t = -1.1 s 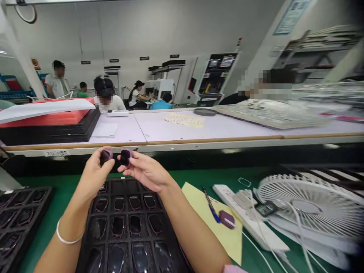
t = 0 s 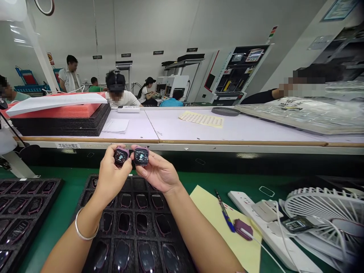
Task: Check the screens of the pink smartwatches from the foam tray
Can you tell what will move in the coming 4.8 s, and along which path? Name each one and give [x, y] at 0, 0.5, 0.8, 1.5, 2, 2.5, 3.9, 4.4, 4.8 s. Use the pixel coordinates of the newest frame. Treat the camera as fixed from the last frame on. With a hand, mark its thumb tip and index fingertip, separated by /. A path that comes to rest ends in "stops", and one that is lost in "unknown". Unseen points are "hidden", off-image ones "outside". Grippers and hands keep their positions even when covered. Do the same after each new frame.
pink smartwatch body: [121, 157] [119, 158] [120, 159] [121, 159] [122, 160] [122, 160] [128, 153] [130, 156] [130, 156]
pink smartwatch body: [141, 156] [146, 158] [145, 160] [146, 160] [148, 162] [149, 160] [147, 152] stops
left hand: [129, 159]/[124, 148] [127, 161]/[122, 149] [128, 161]/[122, 149] [129, 161]/[123, 149] [130, 162]/[125, 150] [130, 162]/[125, 150] [130, 149]/[125, 140] [131, 158]/[130, 146] [133, 158]/[131, 148]
right hand: [144, 155]/[133, 147] [153, 158]/[136, 148] [152, 161]/[134, 150] [154, 161]/[136, 150] [155, 163]/[137, 151] [156, 161]/[138, 150] [150, 148]/[144, 143] [146, 157]/[143, 145] [145, 156]/[142, 146]

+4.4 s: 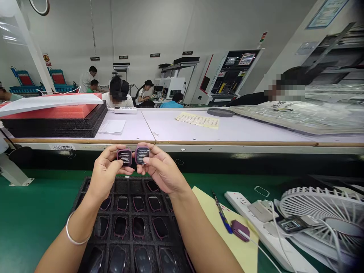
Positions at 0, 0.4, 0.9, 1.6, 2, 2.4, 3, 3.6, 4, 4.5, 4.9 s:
pink smartwatch body: [125, 158] [125, 158] [125, 158] [117, 157] [115, 159] [117, 159] [118, 160] [118, 159] [119, 160] [127, 157] [127, 158]
right hand: [141, 158]/[138, 146] [140, 157]/[138, 147] [140, 161]/[137, 148] [139, 161]/[136, 148] [139, 162]/[135, 148] [146, 146]/[137, 148] stops

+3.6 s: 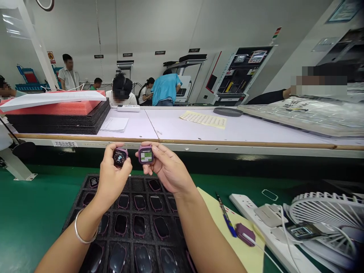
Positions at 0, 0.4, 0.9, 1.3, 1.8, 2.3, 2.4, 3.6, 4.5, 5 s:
pink smartwatch body: [120, 157] [121, 158] [129, 154] [129, 155] [129, 155] [129, 155] [129, 155] [129, 158] [142, 175] [120, 180]
pink smartwatch body: [146, 155] [145, 155] [149, 154] [147, 154] [146, 154] [146, 154] [146, 154] [146, 155] [148, 151] outside
left hand: [128, 159]/[123, 146] [129, 160]/[124, 147] [130, 152]/[127, 141] [130, 156]/[129, 143] [132, 156]/[129, 145] [132, 160]/[129, 143] [132, 160]/[129, 143] [128, 155]/[131, 146] [158, 201]/[151, 157] unknown
right hand: [150, 146]/[142, 145] [149, 146]/[141, 146] [153, 144]/[144, 144] [152, 144]/[143, 144] [151, 145]/[141, 144] [146, 154]/[142, 144] [144, 159]/[141, 144] [143, 159]/[140, 146] [149, 161]/[144, 141] unknown

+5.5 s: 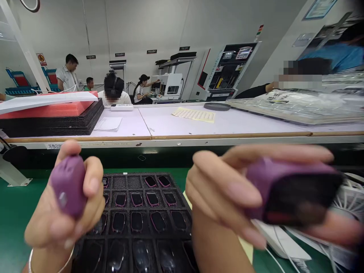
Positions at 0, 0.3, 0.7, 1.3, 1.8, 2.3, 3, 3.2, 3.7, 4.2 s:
pink smartwatch body: [69, 186] [110, 149] [118, 149] [121, 152] [122, 150] [122, 152] [120, 151] [120, 151] [122, 152] [124, 155]
pink smartwatch body: [293, 193] [146, 145] [142, 148] [140, 150] [141, 147] [141, 148] [139, 149] [139, 149] [139, 150] [142, 152]
left hand: [77, 202]/[88, 151] [125, 156]/[110, 136] [124, 155]/[117, 139] [120, 149]/[121, 135] [120, 152]/[122, 136] [124, 159]/[122, 137] [127, 159]/[120, 137] [128, 160]/[120, 138] [128, 161]/[122, 138] [124, 158]/[125, 140]

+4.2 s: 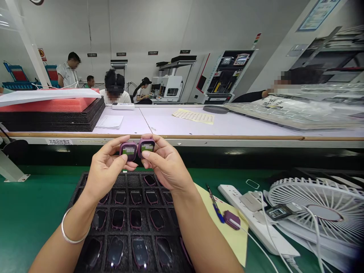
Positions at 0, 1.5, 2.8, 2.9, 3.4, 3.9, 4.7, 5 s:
pink smartwatch body: [129, 152] [125, 142] [134, 108] [133, 110] [127, 120] [119, 151] [124, 146] [121, 141]
pink smartwatch body: [147, 149] [143, 141] [157, 108] [156, 109] [161, 99] [163, 98] [159, 103] [152, 131]
left hand: [129, 154]/[129, 137] [124, 145]/[124, 126] [102, 82]/[135, 86] [101, 81]/[133, 87] [86, 95]/[127, 97] [52, 143]/[116, 124] [87, 136]/[123, 126] [126, 146]/[119, 126]
right hand: [140, 152]/[142, 138] [149, 132]/[140, 129] [164, 92]/[154, 92] [164, 92]/[154, 93] [169, 84]/[159, 86] [171, 91]/[164, 87] [166, 94]/[158, 92] [154, 127]/[149, 118]

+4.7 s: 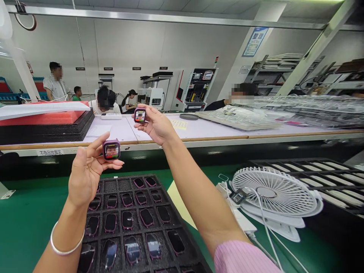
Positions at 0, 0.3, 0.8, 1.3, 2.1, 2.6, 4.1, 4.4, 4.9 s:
pink smartwatch body: [111, 150] [110, 148] [114, 151] [114, 152] [115, 152] [115, 152] [116, 152] [117, 152] [100, 146]
pink smartwatch body: [140, 115] [135, 138] [132, 149] [130, 151] [129, 151] [129, 151] [130, 152] [131, 152] [219, 166]
left hand: [83, 143]/[111, 135] [114, 151]/[108, 135] [120, 158]/[113, 139] [122, 158]/[114, 142] [121, 157]/[115, 143] [122, 159]/[115, 143] [119, 155]/[116, 143] [119, 156]/[117, 143] [106, 148]/[101, 138]
right hand: [145, 108]/[138, 107] [136, 135]/[132, 128] [131, 157]/[129, 139] [130, 159]/[126, 141] [128, 158]/[126, 142] [130, 160]/[126, 142] [129, 157]/[127, 143] [128, 154]/[127, 144] [195, 155]/[172, 136]

